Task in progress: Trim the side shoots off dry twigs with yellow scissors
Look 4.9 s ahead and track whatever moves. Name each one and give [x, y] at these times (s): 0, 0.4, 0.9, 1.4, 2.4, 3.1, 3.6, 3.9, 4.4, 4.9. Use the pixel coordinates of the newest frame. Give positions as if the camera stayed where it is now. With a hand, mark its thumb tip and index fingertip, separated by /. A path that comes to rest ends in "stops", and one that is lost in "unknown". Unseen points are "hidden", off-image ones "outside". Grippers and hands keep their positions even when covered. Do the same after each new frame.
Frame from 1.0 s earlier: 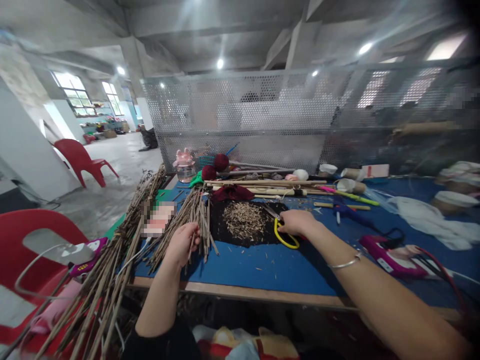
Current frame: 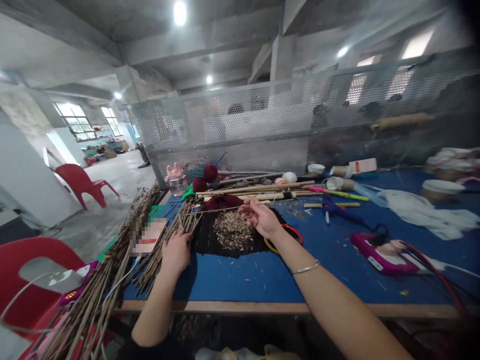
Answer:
yellow and red scissors: [285, 235] [285, 235] [285, 235] [285, 235] [285, 235] [285, 235] [285, 235] [285, 235] [268, 230] [267, 211]
thin dry twig: [223, 209] [231, 209] [250, 210] [240, 200] [242, 205] [247, 198] [229, 211] [231, 216] [233, 222] [243, 236]
short dry twig piece: hidden hidden [214, 195] [232, 205] [222, 208] [197, 203] [205, 214] stops
right hand: [250, 201]/[246, 203] [244, 208]/[240, 213] [239, 212]/[238, 221] [237, 217]/[239, 226] [241, 213]/[242, 222] [243, 210]/[244, 218] [230, 227]/[232, 228] [249, 219]/[252, 220] [270, 236]/[273, 224] [257, 214]/[259, 206]

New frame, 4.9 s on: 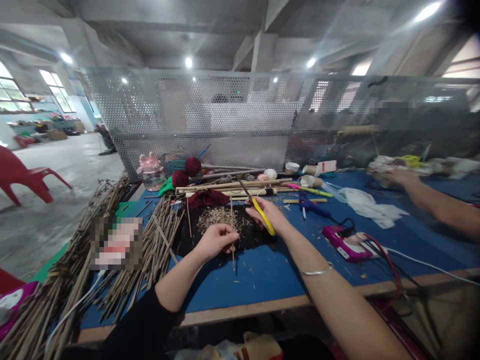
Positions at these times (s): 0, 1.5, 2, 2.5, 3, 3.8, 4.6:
yellow and red scissors: [259, 210] [241, 216] [238, 221] [238, 221] [239, 221] [239, 221] [237, 228]
thin dry twig: [233, 236] [230, 242] [232, 244] [233, 247] [233, 247] [233, 246] [231, 249]
left hand: [240, 233]/[233, 237] [231, 224]/[228, 232] [233, 225]/[229, 233] stops
right hand: [246, 213]/[247, 203] [231, 225]/[232, 213] [225, 235]/[226, 213] [224, 236]/[226, 212] [223, 233]/[225, 218] [225, 234]/[226, 214] [225, 228]/[226, 222]

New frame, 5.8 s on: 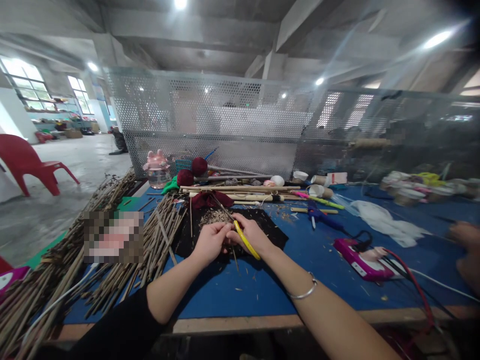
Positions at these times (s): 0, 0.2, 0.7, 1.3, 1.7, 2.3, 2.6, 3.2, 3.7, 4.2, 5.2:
left hand: [234, 225]/[236, 233] [235, 227]/[236, 233] [232, 226]/[231, 232] [230, 223]/[231, 230] [228, 222]/[230, 228] [234, 225]/[232, 230] [235, 226]/[234, 230] [233, 225]/[234, 228] [232, 224]/[235, 228] [230, 223]/[232, 228] [228, 223]/[226, 227]

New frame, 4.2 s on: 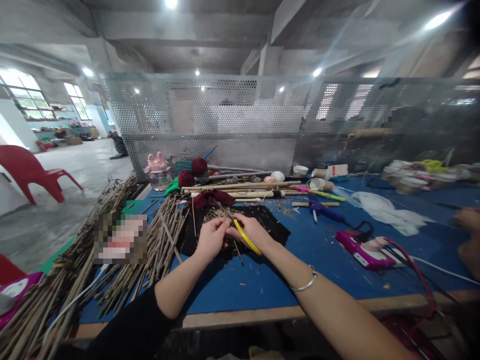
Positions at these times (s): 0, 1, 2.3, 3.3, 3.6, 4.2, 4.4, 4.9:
thin dry twig: [237, 246] [234, 245] [234, 241] [234, 240] stops

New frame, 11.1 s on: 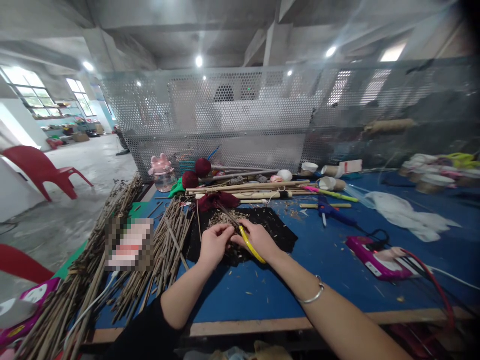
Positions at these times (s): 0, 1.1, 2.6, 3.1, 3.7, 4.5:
thin dry twig: [234, 231] [235, 233] [231, 229] [233, 230] [233, 230] [211, 214]
left hand: [234, 227]/[234, 229] [239, 231]/[238, 235] [234, 228]/[235, 227] [237, 230]/[240, 234] [235, 230]/[238, 236] [219, 217]/[220, 218]
right hand: [232, 239]/[236, 227] [230, 242]/[233, 222] [232, 241]/[236, 226] [230, 244]/[234, 220] [230, 244]/[234, 224] [239, 237]/[246, 225]

